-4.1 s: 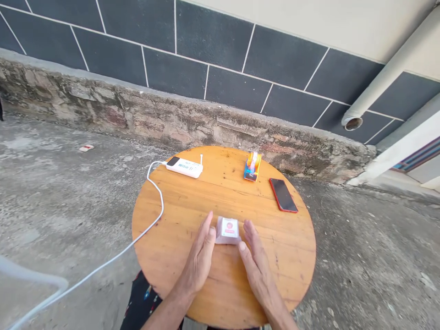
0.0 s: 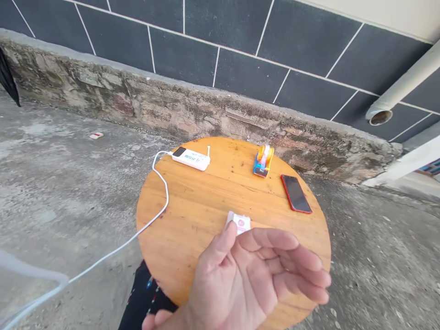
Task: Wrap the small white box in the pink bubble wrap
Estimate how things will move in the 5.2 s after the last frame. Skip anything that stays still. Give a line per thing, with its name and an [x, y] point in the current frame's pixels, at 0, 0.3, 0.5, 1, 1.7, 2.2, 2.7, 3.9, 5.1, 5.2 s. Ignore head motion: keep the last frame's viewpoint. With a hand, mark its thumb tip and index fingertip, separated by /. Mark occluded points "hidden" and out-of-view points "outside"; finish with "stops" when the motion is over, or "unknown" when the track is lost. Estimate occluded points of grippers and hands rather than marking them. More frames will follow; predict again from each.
left hand: [239, 223]/[297, 249] [265, 328]/[291, 327] [239, 297]/[246, 315] [234, 274]/[243, 280] [227, 269]/[234, 281] [221, 249]/[226, 255] [224, 256]/[229, 257] [221, 261]/[227, 273] [234, 232]/[234, 211] [234, 233]/[235, 211]
right hand: [268, 264]/[279, 303] [291, 267]/[257, 265] [306, 274]/[264, 254] [254, 273]/[260, 258] [239, 271]/[243, 264] [255, 277]/[254, 265] [261, 277]/[262, 263] [251, 274]/[249, 267] [241, 241]/[245, 214] [241, 241]/[247, 213]

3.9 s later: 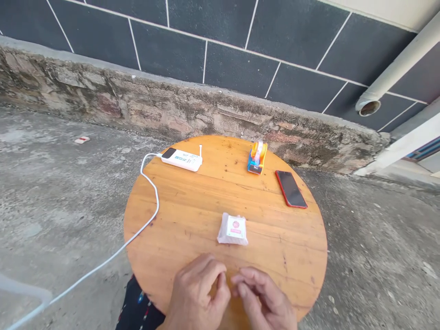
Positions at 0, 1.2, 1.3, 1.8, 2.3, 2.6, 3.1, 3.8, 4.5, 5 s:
left hand: [216, 270]/[222, 281] [228, 236]/[228, 213] [229, 237]/[229, 213] [226, 240]/[229, 212] [227, 241]/[229, 212] [226, 241]/[229, 212] [228, 241]/[229, 213] [228, 239]/[228, 213] stops
right hand: [247, 281]/[245, 272] [237, 244]/[240, 216] [237, 244]/[241, 214] [243, 235]/[238, 214] [239, 219]/[233, 218] [238, 215]/[234, 220] [238, 216]/[233, 222] [237, 240]/[237, 208] [244, 253]/[249, 216] [240, 241]/[244, 214]

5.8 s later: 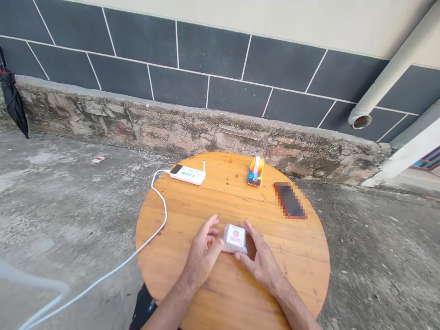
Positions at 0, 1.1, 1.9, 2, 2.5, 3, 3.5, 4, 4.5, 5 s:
small white box with red logo: [235, 238] [233, 240] [230, 238] [230, 237] [230, 236] [231, 236] [232, 237] [233, 240] [230, 244] [230, 251]
left hand: [221, 240]/[218, 218] [221, 241]/[224, 223] [225, 241]/[224, 223] [225, 241]/[224, 223] [225, 241]/[225, 224] [225, 243]/[227, 224] [225, 242]/[231, 224] [225, 251]/[230, 239] [227, 259]/[230, 229] [225, 270]/[234, 253]
right hand: [239, 253]/[245, 222] [239, 250]/[245, 220] [235, 230]/[233, 228] [235, 229]/[233, 230] [236, 222]/[236, 229] [236, 218]/[239, 225] [241, 216]/[242, 223] [248, 212]/[247, 219] [249, 204]/[249, 210] [249, 192]/[251, 198]

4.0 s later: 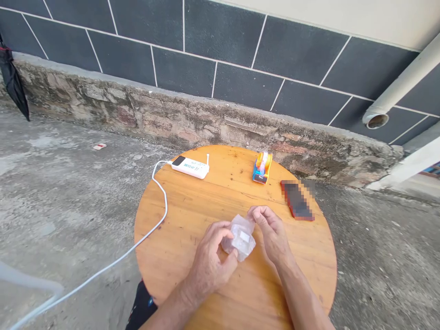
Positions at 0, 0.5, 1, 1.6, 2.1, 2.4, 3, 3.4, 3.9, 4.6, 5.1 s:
small white box with red logo: [241, 242] [237, 247] [237, 254] [235, 254] [250, 250] [250, 250] [250, 250] [250, 250] [250, 250] [250, 250] [250, 243]
pink bubble wrap sheet: [240, 237] [240, 238] [242, 239] [240, 239] [240, 240] [243, 241] [248, 233] [245, 233] [245, 225] [243, 252] [246, 248]
left hand: [229, 251]/[235, 239] [230, 259]/[236, 229] [228, 271]/[239, 254] [230, 259]/[237, 245] [236, 206]/[238, 203] [243, 203]/[240, 204] [241, 200]/[236, 205] [231, 214]/[229, 218] [217, 204]/[216, 205] [176, 286]/[192, 288] [224, 277]/[226, 279]
right hand: [256, 212]/[254, 219] [257, 202]/[256, 208] [257, 189]/[258, 196] [261, 185]/[262, 192] [247, 205]/[251, 208] [259, 207]/[258, 213] [273, 210]/[273, 219] [268, 217]/[267, 211] [279, 215]/[278, 207] [302, 323]/[289, 326] [250, 253]/[244, 224]

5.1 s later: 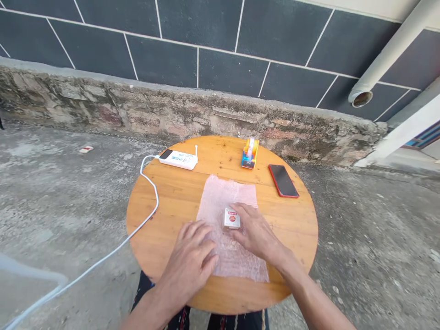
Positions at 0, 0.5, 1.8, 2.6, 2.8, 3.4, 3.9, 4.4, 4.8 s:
small white box with red logo: [232, 219] [287, 221] stops
pink bubble wrap sheet: [231, 229] [231, 229] [231, 229] [231, 229] [231, 229] [225, 210] [230, 222] stops
left hand: [213, 253]/[216, 254] [211, 245]/[216, 241] [213, 240]/[218, 222] [220, 234]/[221, 206] [220, 232]/[222, 205] [170, 240]/[176, 230] [194, 233]/[205, 226] [217, 247]/[223, 219] [217, 246]/[222, 222]
right hand: [237, 230]/[231, 206] [288, 230]/[288, 212] [243, 230]/[242, 214] [240, 229]/[240, 212] [244, 236]/[242, 219] [232, 244]/[224, 243] [240, 241]/[237, 235] [246, 241]/[244, 221] [300, 243]/[300, 225]

